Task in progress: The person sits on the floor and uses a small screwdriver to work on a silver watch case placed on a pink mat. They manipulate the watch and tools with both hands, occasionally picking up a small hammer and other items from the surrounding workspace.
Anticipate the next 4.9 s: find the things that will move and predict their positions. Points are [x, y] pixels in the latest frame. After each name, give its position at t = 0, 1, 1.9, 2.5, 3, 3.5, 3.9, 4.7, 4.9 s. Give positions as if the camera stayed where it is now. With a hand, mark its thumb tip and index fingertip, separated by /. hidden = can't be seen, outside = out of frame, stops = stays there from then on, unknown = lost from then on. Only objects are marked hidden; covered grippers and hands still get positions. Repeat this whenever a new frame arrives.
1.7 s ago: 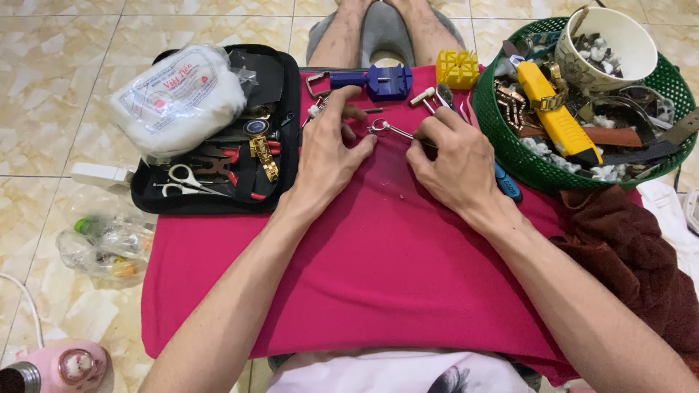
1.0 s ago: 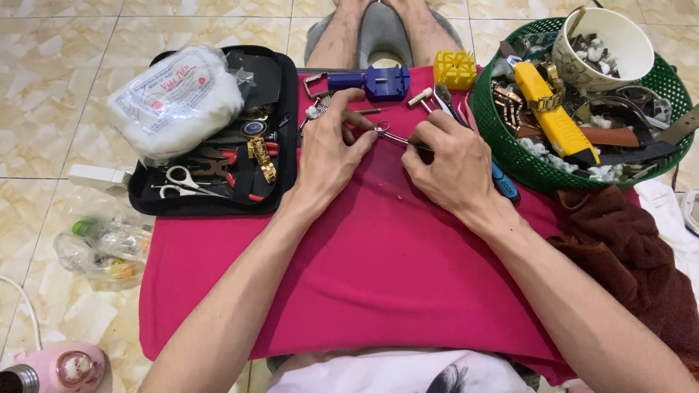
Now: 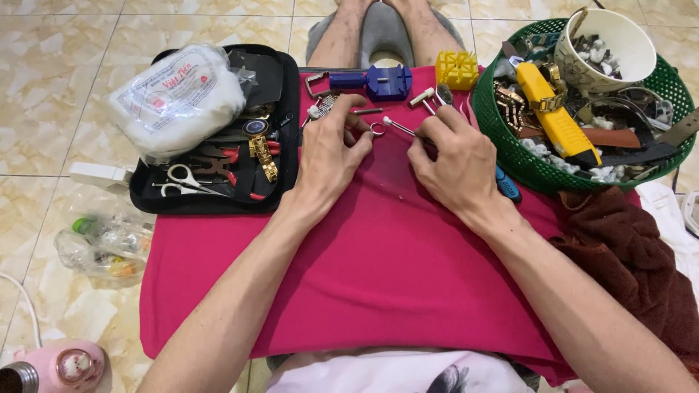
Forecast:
right hand: [417, 139]/[422, 136] [409, 139]/[413, 135] [407, 135]/[411, 133] [408, 136]/[413, 135] [404, 139]/[409, 136] [404, 134]/[406, 133] stops

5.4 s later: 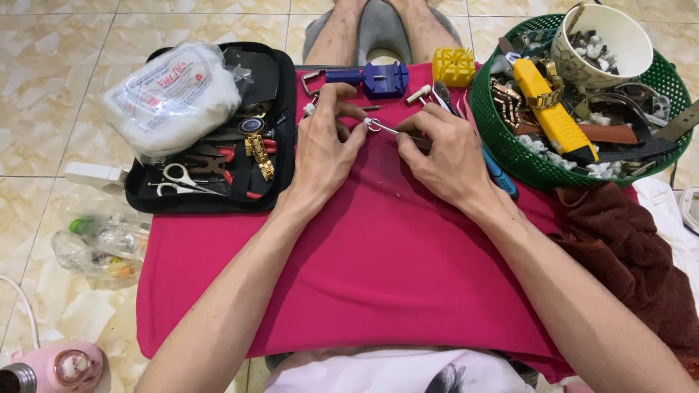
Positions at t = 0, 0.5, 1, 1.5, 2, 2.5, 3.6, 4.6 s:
left hand: [362, 127]/[356, 93] [360, 126]/[354, 94] [361, 125]/[352, 94] [358, 126]/[348, 94] [371, 131]/[361, 107] [362, 132]/[355, 99] [369, 127]/[361, 95] [368, 130]/[348, 97]

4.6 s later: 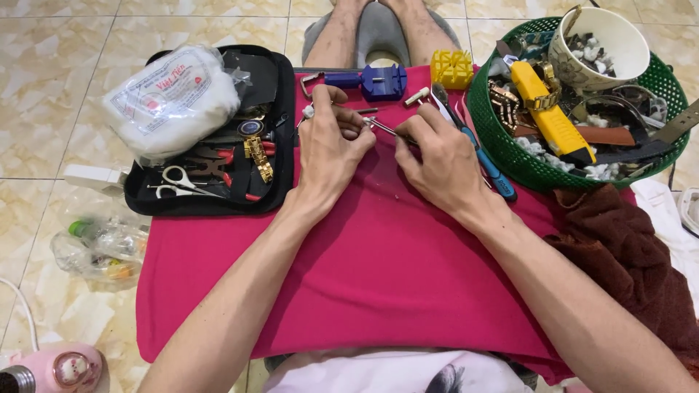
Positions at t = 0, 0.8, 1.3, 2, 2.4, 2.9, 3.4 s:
left hand: [367, 134]/[347, 101] [367, 132]/[346, 104] [365, 134]/[346, 105] [365, 129]/[346, 109] [366, 129]/[347, 111] [369, 136]/[350, 116] [367, 135]/[350, 116]
right hand: [394, 137]/[396, 133] [404, 133]/[405, 129] [406, 134]/[409, 129] [401, 136]/[402, 132] [403, 135]/[405, 130] [401, 138]/[404, 133] [411, 133]/[414, 128]

